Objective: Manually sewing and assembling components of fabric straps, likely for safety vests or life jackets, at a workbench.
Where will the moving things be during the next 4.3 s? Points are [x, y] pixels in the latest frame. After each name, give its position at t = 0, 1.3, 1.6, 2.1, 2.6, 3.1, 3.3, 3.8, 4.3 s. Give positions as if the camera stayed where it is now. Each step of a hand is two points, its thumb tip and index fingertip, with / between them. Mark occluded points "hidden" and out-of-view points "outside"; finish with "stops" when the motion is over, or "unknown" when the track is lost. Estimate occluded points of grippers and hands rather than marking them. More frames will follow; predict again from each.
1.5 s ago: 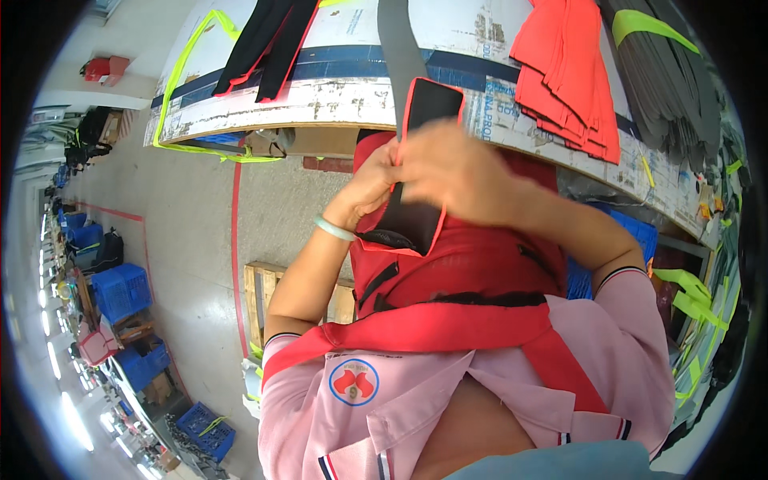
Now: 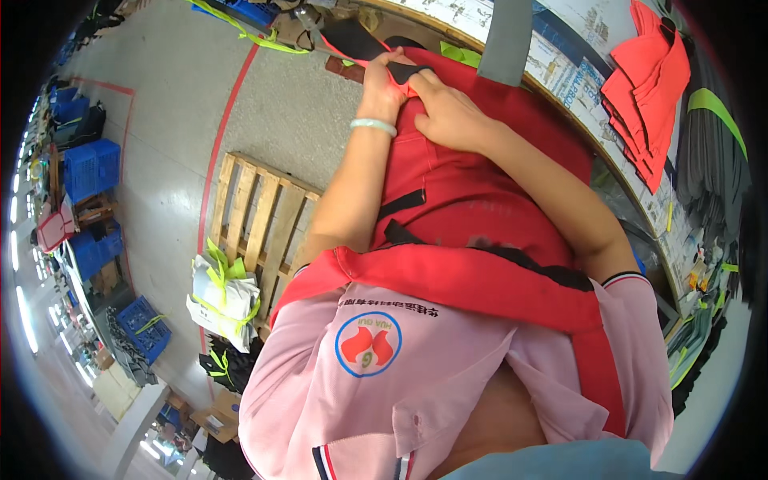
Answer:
red and black fabric strap sleeve: [382, 60] [422, 81] [418, 72] [426, 80] [429, 75] [418, 73] [412, 71] [442, 78] [429, 81]
left hand: [397, 50]/[398, 51] [415, 47]/[419, 49] [431, 68]/[441, 69] [423, 59]/[430, 61] [428, 60]/[443, 63] [437, 76]/[446, 74] [431, 76]/[441, 73] [443, 120]/[436, 116] [414, 59]/[427, 62]
right hand: [426, 110]/[417, 89] [456, 143]/[456, 121] [451, 142]/[448, 118] [447, 129]/[446, 112] [459, 115]/[457, 112] [467, 110]/[466, 104] [462, 107]/[463, 107] [501, 101]/[503, 96] [519, 79]/[511, 50]

